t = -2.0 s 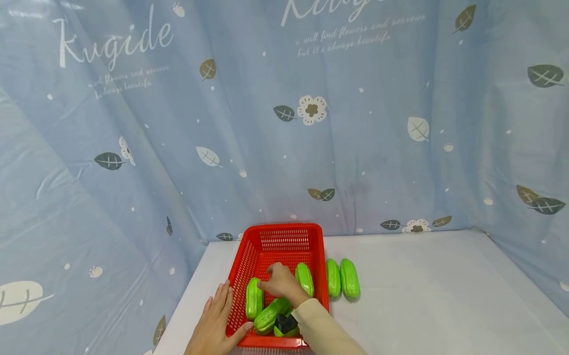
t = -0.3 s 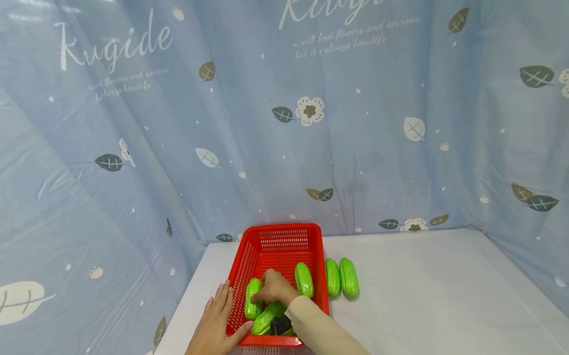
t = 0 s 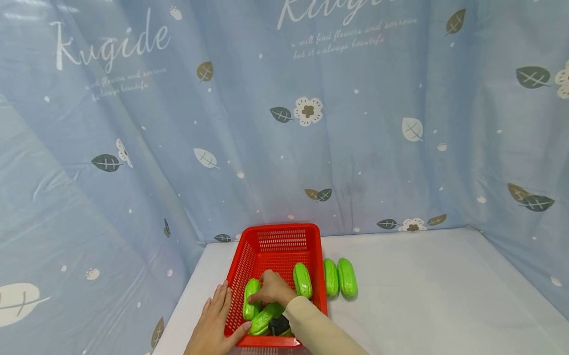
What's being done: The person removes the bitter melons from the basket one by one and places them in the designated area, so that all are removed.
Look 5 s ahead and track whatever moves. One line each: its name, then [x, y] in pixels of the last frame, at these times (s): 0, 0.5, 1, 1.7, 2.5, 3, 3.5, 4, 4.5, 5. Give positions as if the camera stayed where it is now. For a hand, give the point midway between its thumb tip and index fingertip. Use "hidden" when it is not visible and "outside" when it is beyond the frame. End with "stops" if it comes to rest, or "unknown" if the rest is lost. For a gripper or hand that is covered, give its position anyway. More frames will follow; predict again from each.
green bitter melon: [252, 299] [251, 299] [252, 291] [251, 272] [277, 262] [295, 259] [313, 258] [330, 260] [342, 258] [355, 257]
right hand: [248, 303] [249, 302] [251, 286] [251, 267] [279, 256] [299, 255] [317, 255] [335, 256] [348, 256] [361, 255]

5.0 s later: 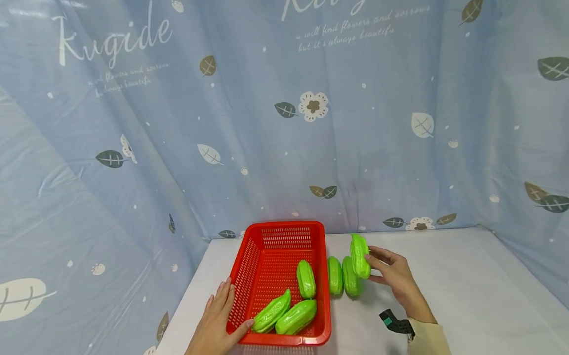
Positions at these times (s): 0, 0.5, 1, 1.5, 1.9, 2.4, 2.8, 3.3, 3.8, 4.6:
green bitter melon: [360, 256] [366, 260] [369, 265] [370, 270] [370, 272] stops
right hand: [367, 255] [373, 258] [375, 263] [375, 267] stops

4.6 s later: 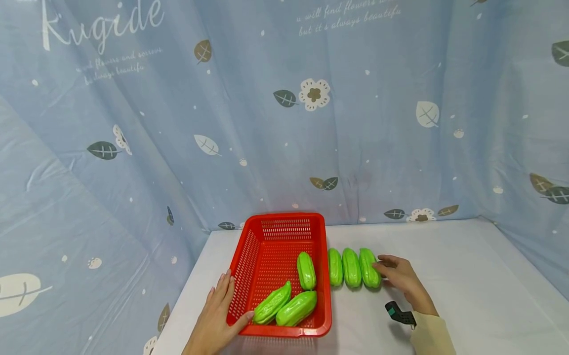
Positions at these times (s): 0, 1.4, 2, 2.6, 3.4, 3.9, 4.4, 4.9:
right hand: [377, 263] [364, 246] [334, 246] [301, 244] [289, 258] [290, 265] [294, 269] [294, 274]

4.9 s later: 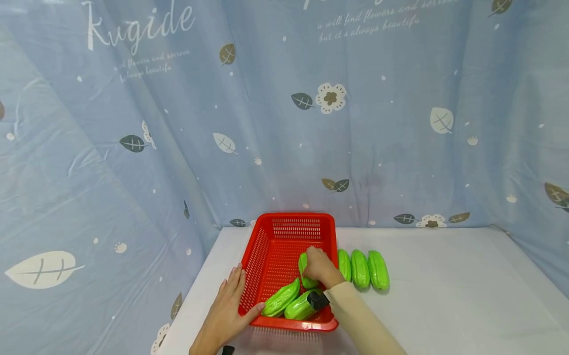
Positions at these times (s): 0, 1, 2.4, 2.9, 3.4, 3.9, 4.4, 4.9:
green bitter melon: [308, 270] [299, 260] [310, 247] [324, 247] [337, 245] [350, 245] [366, 247] [378, 248]
right hand: [304, 271] [297, 258] [314, 247] [329, 246] [343, 245] [356, 244] [373, 247] [386, 250]

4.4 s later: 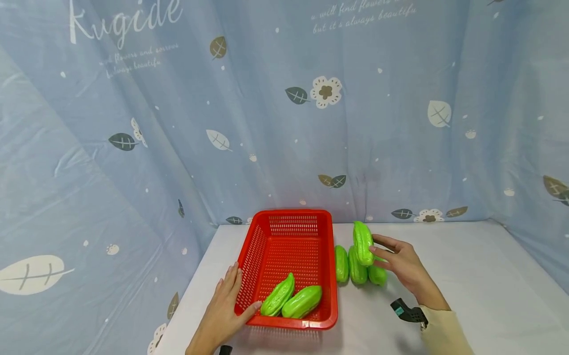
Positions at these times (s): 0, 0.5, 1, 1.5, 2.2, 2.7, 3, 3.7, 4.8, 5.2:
green bitter melon: [364, 244] [376, 244] [382, 247] [388, 249] [392, 253] [393, 256] [394, 258] [395, 261] stops
right hand: [370, 244] [383, 246] [388, 249] [395, 250] [399, 254] [401, 257] [401, 258] [402, 262] stops

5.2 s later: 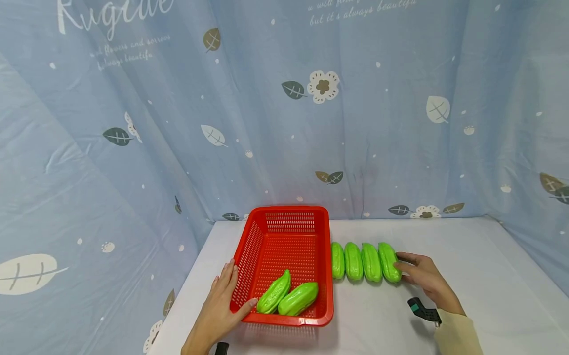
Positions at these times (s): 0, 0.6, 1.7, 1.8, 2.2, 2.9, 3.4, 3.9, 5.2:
right hand: [397, 260] [399, 258] [398, 240] [395, 239] [382, 236] [326, 231] [295, 238] [282, 251] [282, 270]

